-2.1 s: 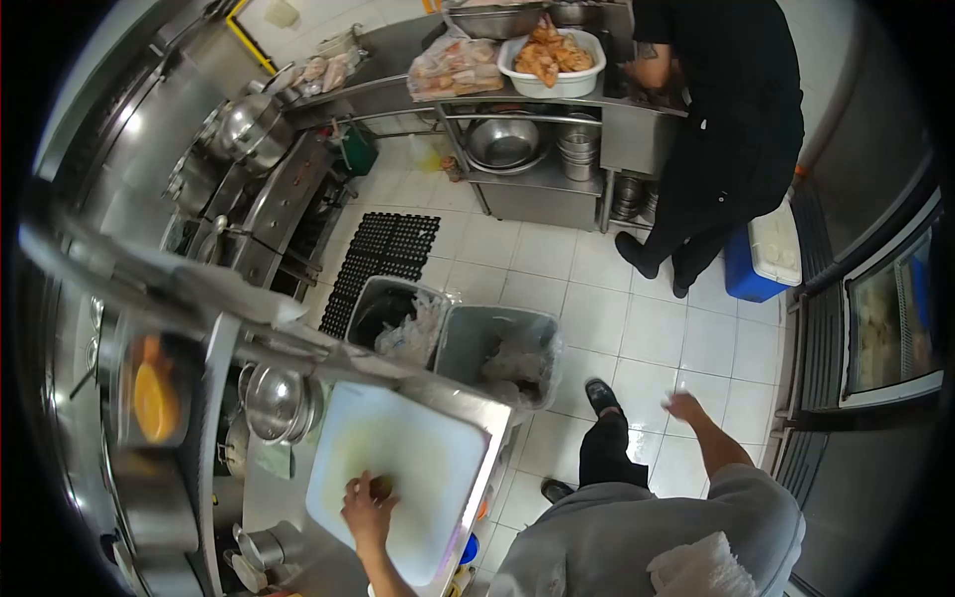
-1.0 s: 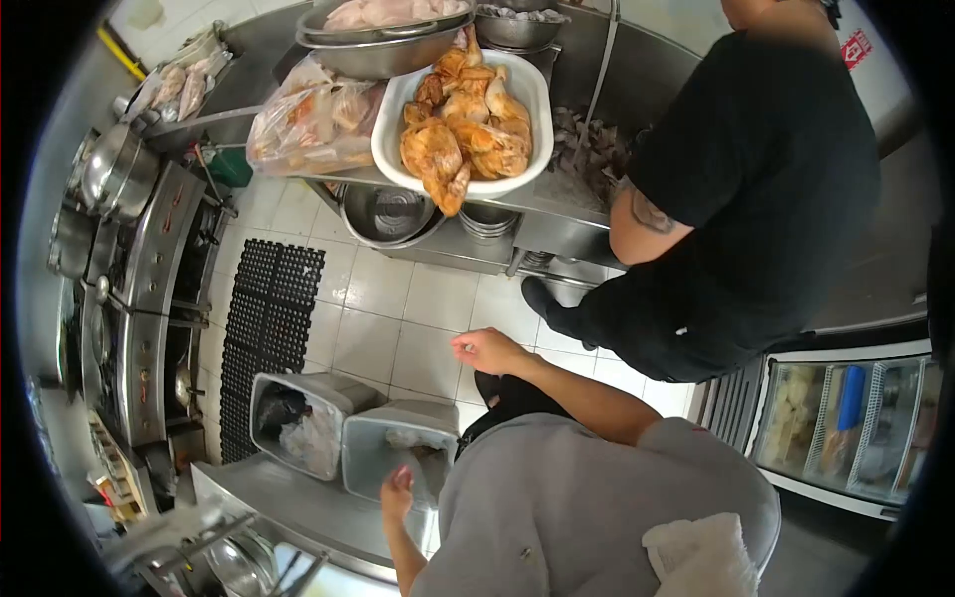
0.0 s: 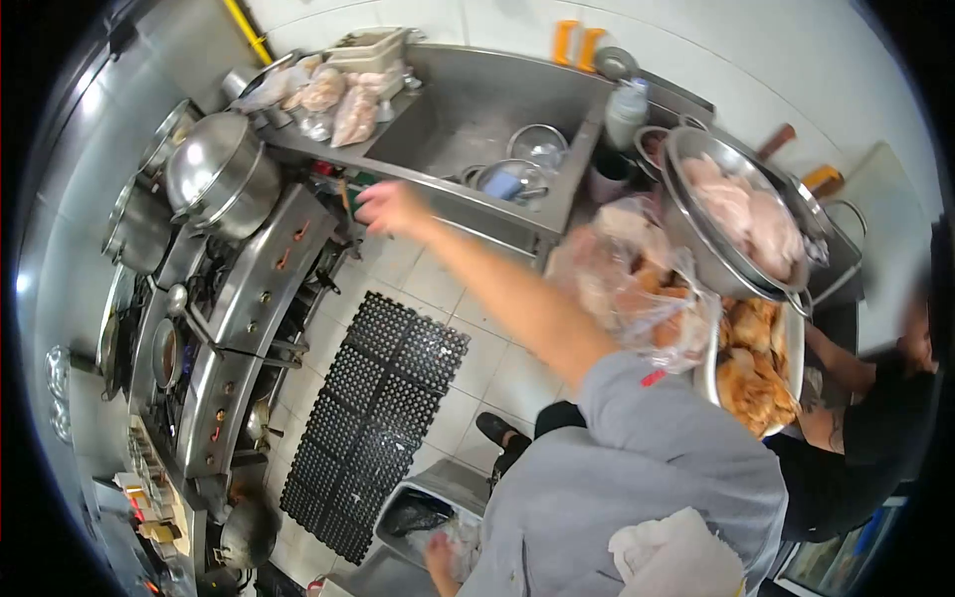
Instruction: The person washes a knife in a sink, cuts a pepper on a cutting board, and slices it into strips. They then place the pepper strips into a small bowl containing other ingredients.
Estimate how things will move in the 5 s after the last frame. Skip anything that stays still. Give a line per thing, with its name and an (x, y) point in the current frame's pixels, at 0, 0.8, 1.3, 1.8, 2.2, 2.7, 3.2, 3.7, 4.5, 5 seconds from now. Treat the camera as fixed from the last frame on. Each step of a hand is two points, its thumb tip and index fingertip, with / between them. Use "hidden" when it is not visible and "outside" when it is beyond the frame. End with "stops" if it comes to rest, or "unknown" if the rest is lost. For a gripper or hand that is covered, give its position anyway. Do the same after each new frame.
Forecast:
orange-handled chef's knife: (564, 45) (564, 45) (564, 45) (571, 37) outside (442, 85) (421, 56) (389, 485) outside outside
metal faucet handle: hidden (409, 86) (415, 88) (415, 88) (413, 86) (410, 83) (398, 75) (379, 65) hidden hidden
left hand: (444, 536)/(444, 534) (350, 433)/(355, 439) (328, 170)/(334, 174) (433, 80)/(439, 81) (448, 63)/(454, 67) (403, 93)/(409, 95) (410, 73)/(418, 72) (413, 242)/(424, 253) (627, 536)/(623, 539) (687, 519)/(683, 519)
right hand: (358, 214)/(355, 204) (397, 77)/(403, 90) (435, 74)/(441, 78) (558, 34)/(576, 39) outside (426, 67)/(437, 70) (402, 48)/(419, 54) (396, 468)/(404, 483) outside outside

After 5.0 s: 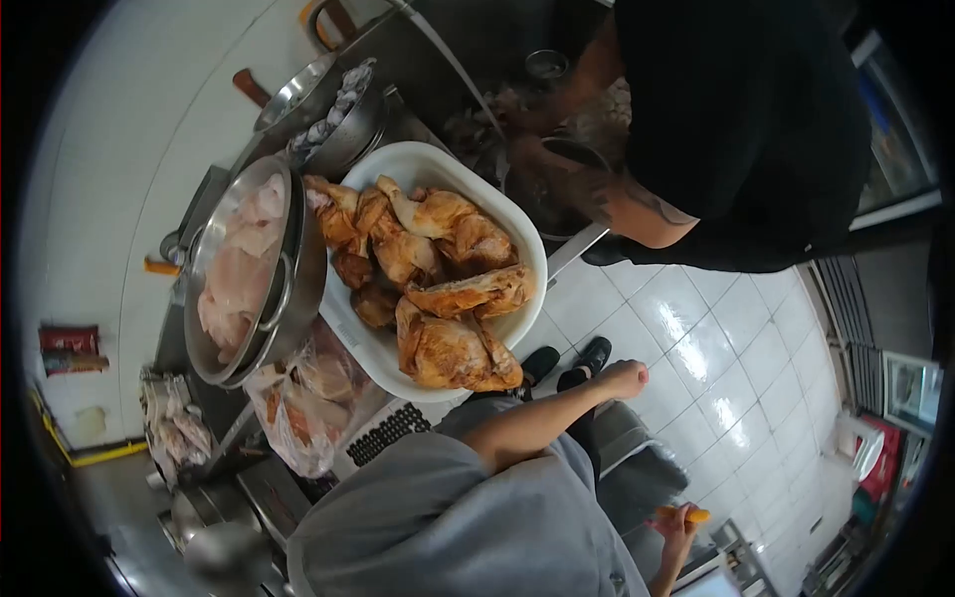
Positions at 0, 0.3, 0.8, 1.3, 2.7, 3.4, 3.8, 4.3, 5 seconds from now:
orange-handled chef's knife: (667, 513) (709, 465) (740, 461) (779, 452) outside outside outside outside outside
left hand: (642, 383)/(642, 383) (670, 354)/(671, 356) (702, 351)/(703, 353) (788, 466)/(783, 447) outside outside stops
right hand: (687, 507)/(680, 506) (736, 450)/(726, 455) (751, 457)/(745, 460) (761, 447)/(773, 443) (718, 584)/(715, 582) (737, 584)/outside (733, 589)/outside (723, 591)/outside (706, 594)/outside

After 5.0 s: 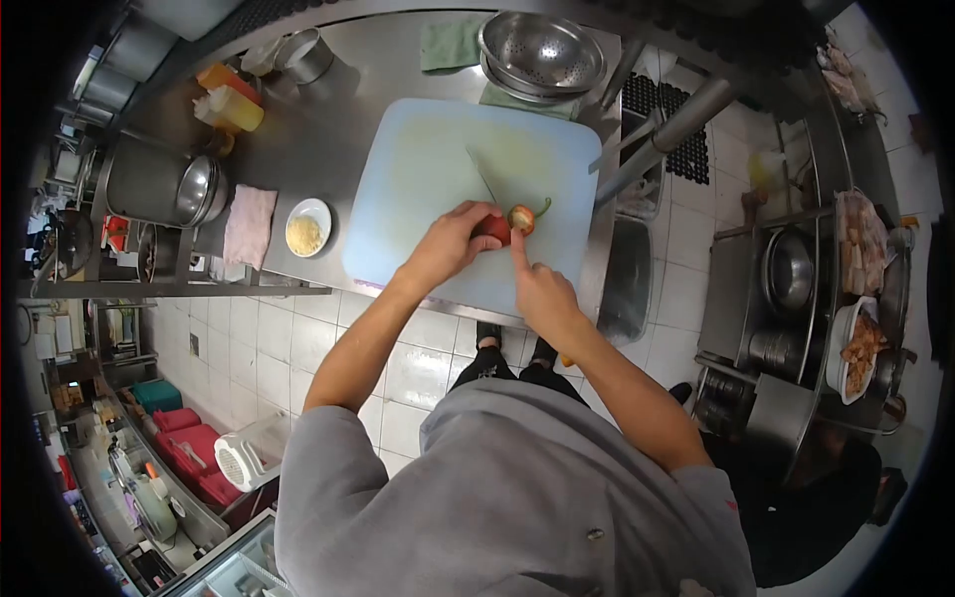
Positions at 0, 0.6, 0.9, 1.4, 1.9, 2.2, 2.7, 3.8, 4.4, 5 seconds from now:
orange-handled chef's knife: (506, 219) (538, 308) (547, 313) (564, 316) (553, 318) (545, 314) (541, 306) (527, 294) (532, 326) (510, 289)
red pepper: (491, 227) (494, 241) (495, 248) (499, 244) (503, 262) (506, 252) (502, 246) (482, 267) (488, 269) (494, 273)
pepper top with green stem: (525, 218) (542, 195) (648, 269) hidden hidden hidden hidden hidden hidden hidden
left hand: (497, 241)/(497, 210) (534, 223)/(535, 203) (621, 288)/(636, 248) (497, 257)/(489, 220) (502, 271)/(500, 243) (503, 262)/(503, 237) (499, 255)/(498, 232) (479, 287)/(480, 254) (490, 287)/(484, 256) (496, 293)/(487, 263)
right hand: (524, 283)/(520, 231) (553, 365)/(562, 317) (559, 370)/(566, 323) (581, 362)/(585, 317) (572, 374)/(572, 323) (561, 377)/(566, 322) (560, 375)/(559, 318) (549, 344)/(547, 295) (555, 387)/(554, 333) (528, 355)/(527, 300)

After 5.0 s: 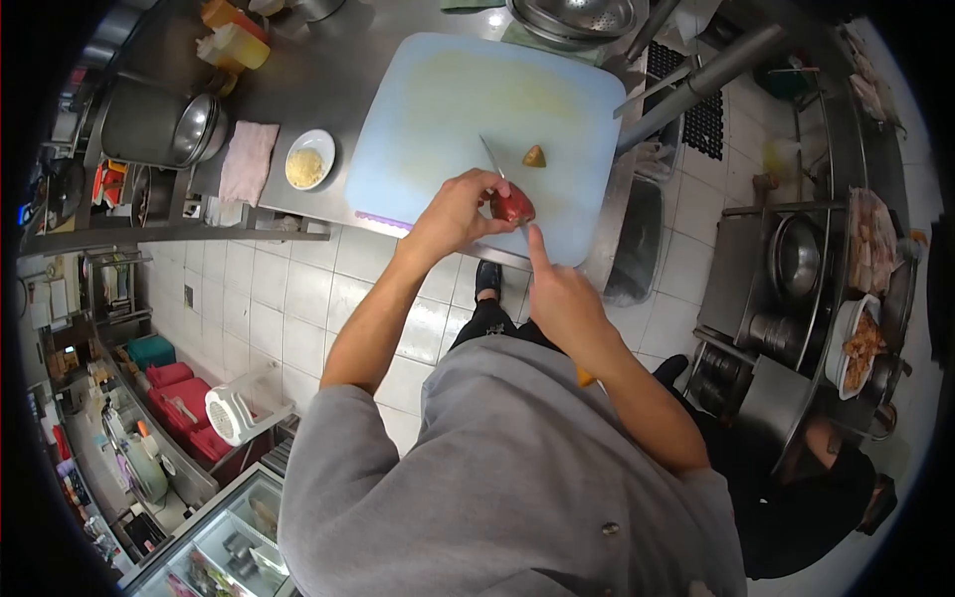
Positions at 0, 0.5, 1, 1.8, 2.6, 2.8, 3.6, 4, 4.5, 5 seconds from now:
orange-handled chef's knife: (525, 224) (527, 223) (556, 115) (553, 124) (553, 124) (553, 124) (553, 124) (553, 124) (553, 124) (488, 185)
red pepper: (509, 206) (490, 202) (486, 200) (680, 288) (572, 255) (551, 218) stops
greenish pepper tip: (534, 157) (534, 157) (534, 157) (534, 157) (534, 157) (534, 157) (534, 157) (534, 157) (471, 149) (440, 162)
red pepper half: hidden (542, 191) (542, 191) (542, 191) (533, 193) (520, 171) (718, 281) (726, 303) (527, 143) (508, 125)
left hand: (510, 228)/(502, 196) (486, 227)/(486, 182) (488, 218)/(483, 180) (693, 271)/(689, 249) (522, 183)/(522, 166) (503, 159)/(507, 148) (712, 280)/(717, 271) (687, 233)/(687, 214) (474, 153)/(462, 148) (429, 164)/(431, 162)
right hand: (541, 296)/(543, 237) (547, 276)/(546, 222) (569, 161)/(568, 127) (685, 289)/(690, 264) (580, 250)/(577, 232) (567, 207)/(575, 183) (727, 278)/(724, 264) (736, 311)/(734, 298) (557, 145)/(561, 125) (526, 254)/(524, 199)

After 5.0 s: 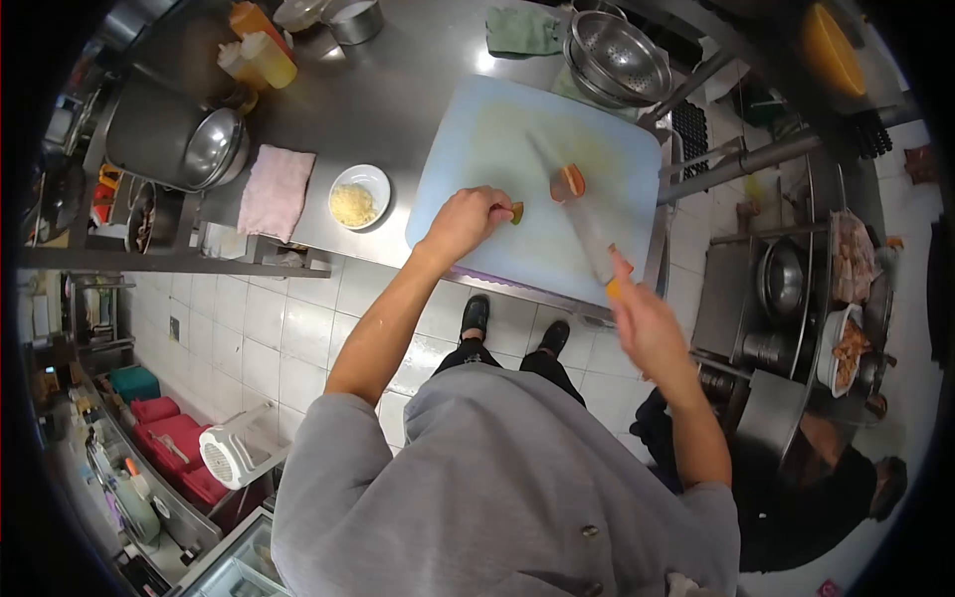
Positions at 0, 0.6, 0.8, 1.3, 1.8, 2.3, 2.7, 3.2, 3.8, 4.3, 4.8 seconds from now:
orange-handled chef's knife: (594, 243) (550, 273) (536, 264) (616, 225) (529, 188) (509, 191) (490, 194) (463, 199) stops
greenish pepper tip: (515, 212) (518, 213) (518, 212) (520, 205) (290, 241) (155, 321) (65, 322) hidden hidden hidden hidden
left hand: (507, 214)/(506, 211) (508, 210)/(510, 205) (506, 214)/(507, 207) (521, 225)/(523, 209) (270, 235)/(279, 226) (145, 312)/(144, 315) (56, 316)/(60, 313) unknown
right hand: (616, 303)/(618, 256) (567, 338)/(571, 292) (547, 324)/(554, 283) (624, 282)/(633, 239) (551, 252)/(540, 215) (330, 176)/(298, 156) (174, 233)/(166, 234) (130, 281)/(142, 268) (134, 282)/(143, 271) (125, 279)/(135, 264) (140, 281)/(148, 267)

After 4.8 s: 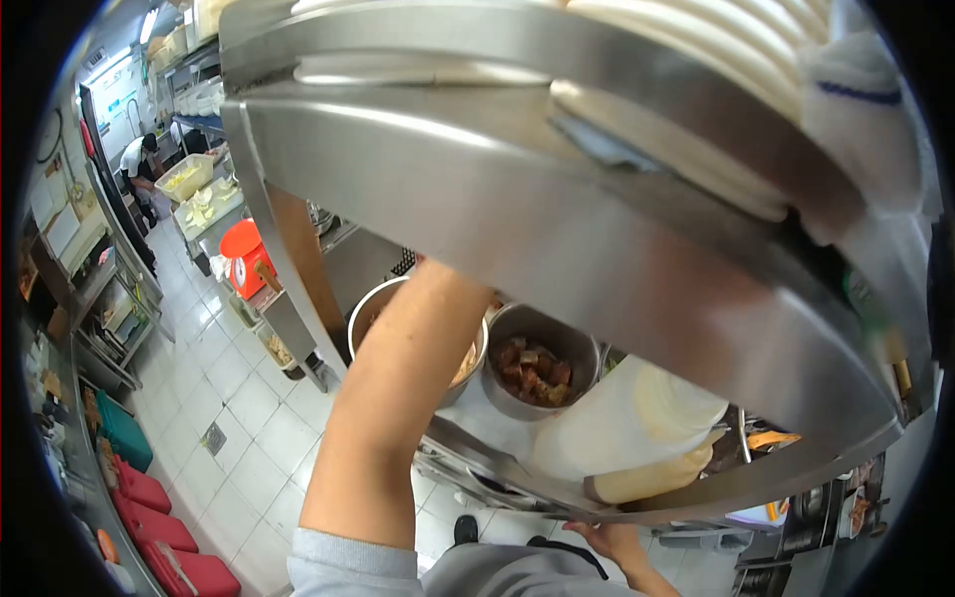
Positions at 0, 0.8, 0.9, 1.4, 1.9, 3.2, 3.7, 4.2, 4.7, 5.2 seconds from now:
orange-handled chef's knife: (766, 484) (766, 484) (766, 484) (768, 485) (764, 491) (807, 548) (799, 565) (777, 528) stops
left hand: (550, 173)/(541, 155) (561, 181)/(549, 157) (553, 178)/(540, 152) outside/(531, 595) (678, 530)/(677, 517) (806, 554)/(816, 544) (778, 506)/(779, 504) (767, 505)/(765, 498) stops
right hand: (561, 529)/(578, 516) (565, 535)/(580, 506) (566, 535)/(579, 502) (766, 504)/(774, 497) (759, 515)/(765, 506) (795, 569)/(800, 564) (792, 583)/(792, 580) (775, 539)/(781, 522) (780, 536)/(783, 520) (777, 538)/(775, 527)

